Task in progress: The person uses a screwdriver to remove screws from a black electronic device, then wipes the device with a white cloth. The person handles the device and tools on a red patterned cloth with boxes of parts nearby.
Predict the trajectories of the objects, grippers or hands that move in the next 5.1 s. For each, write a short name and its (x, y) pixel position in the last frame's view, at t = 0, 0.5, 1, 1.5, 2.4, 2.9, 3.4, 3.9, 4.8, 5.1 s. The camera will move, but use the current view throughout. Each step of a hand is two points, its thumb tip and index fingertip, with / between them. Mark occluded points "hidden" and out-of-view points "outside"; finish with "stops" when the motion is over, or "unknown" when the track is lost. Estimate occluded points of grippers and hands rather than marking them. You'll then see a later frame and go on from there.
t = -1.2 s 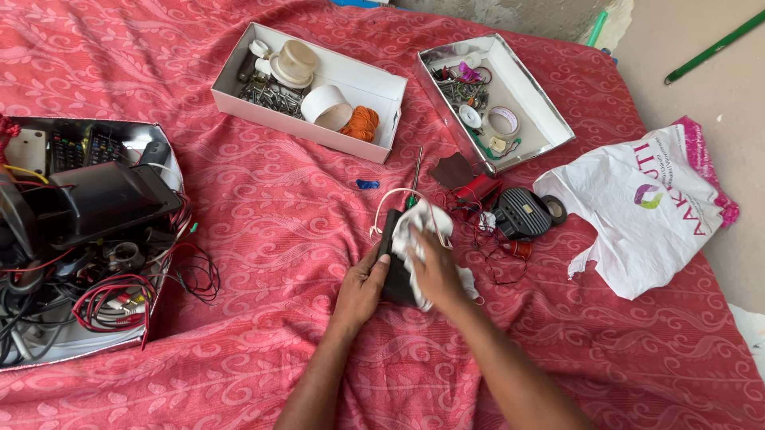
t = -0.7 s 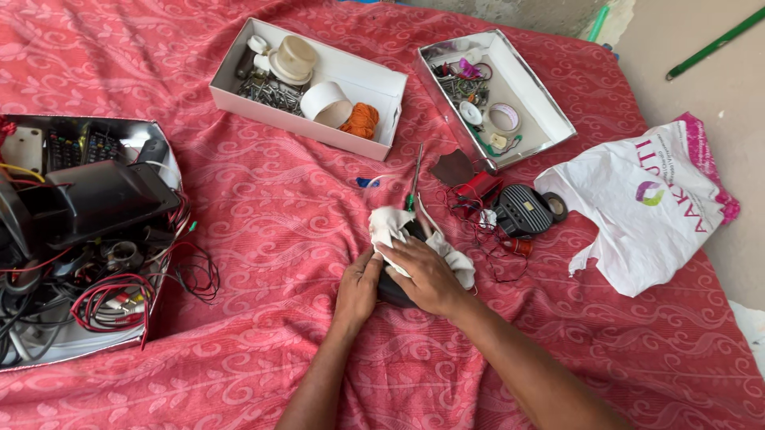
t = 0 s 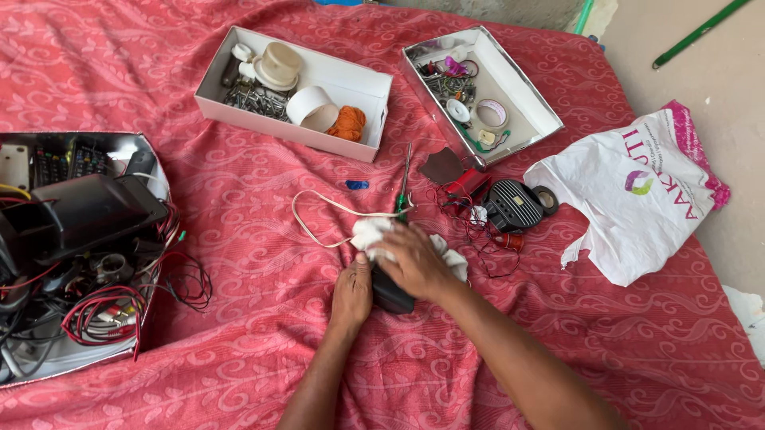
black electronic device with cord: (392, 277) (398, 264) (400, 266) (398, 273) (396, 249) (376, 232) (389, 235) (373, 241) (384, 231) (386, 250)
white cloth: (391, 242) (435, 234) (425, 224) (410, 230) (418, 265) (417, 231) (438, 271) (402, 208) (389, 211) (407, 207)
left hand: (363, 253)/(374, 257) (367, 254)/(373, 249) (383, 264)/(383, 251) (374, 259)/(374, 248) (365, 250)/(369, 239) (377, 262)/(373, 237) (381, 262)/(373, 234) (381, 267)/(367, 238) (386, 266)/(372, 238) (388, 266)/(374, 235)
right hand: (378, 257)/(375, 245) (415, 257)/(425, 236) (408, 234)/(405, 214) (406, 250)/(395, 235) (428, 292)/(413, 277) (398, 242)/(398, 212) (416, 285)/(419, 265) (380, 243)/(385, 215) (383, 233)/(373, 224) (391, 222)/(383, 210)

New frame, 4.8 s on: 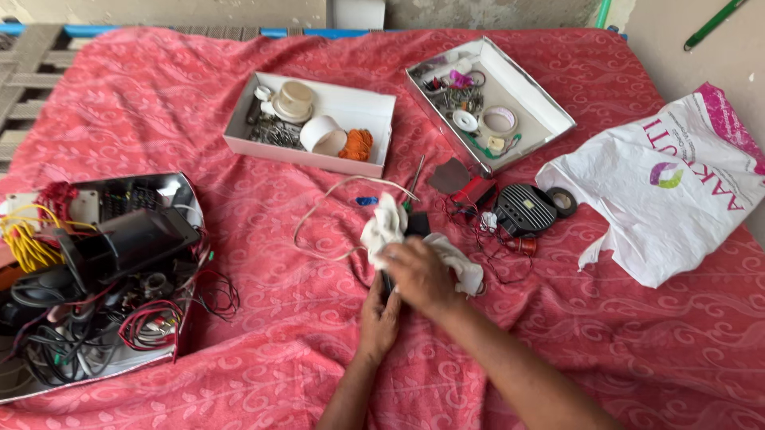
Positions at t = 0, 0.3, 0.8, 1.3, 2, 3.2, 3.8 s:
black electronic device with cord: (399, 253) (401, 271) (406, 260) (408, 257) (400, 265) (409, 257) (409, 256)
white cloth: (398, 234) (415, 229) (415, 211) (413, 215) (417, 237) (437, 253) (438, 245)
right hand: (394, 256)/(384, 248) (401, 244)/(392, 233) (404, 235)/(393, 226) (410, 239)/(402, 233) (414, 275)/(398, 263) (432, 259)/(434, 247) (430, 247)/(432, 236)

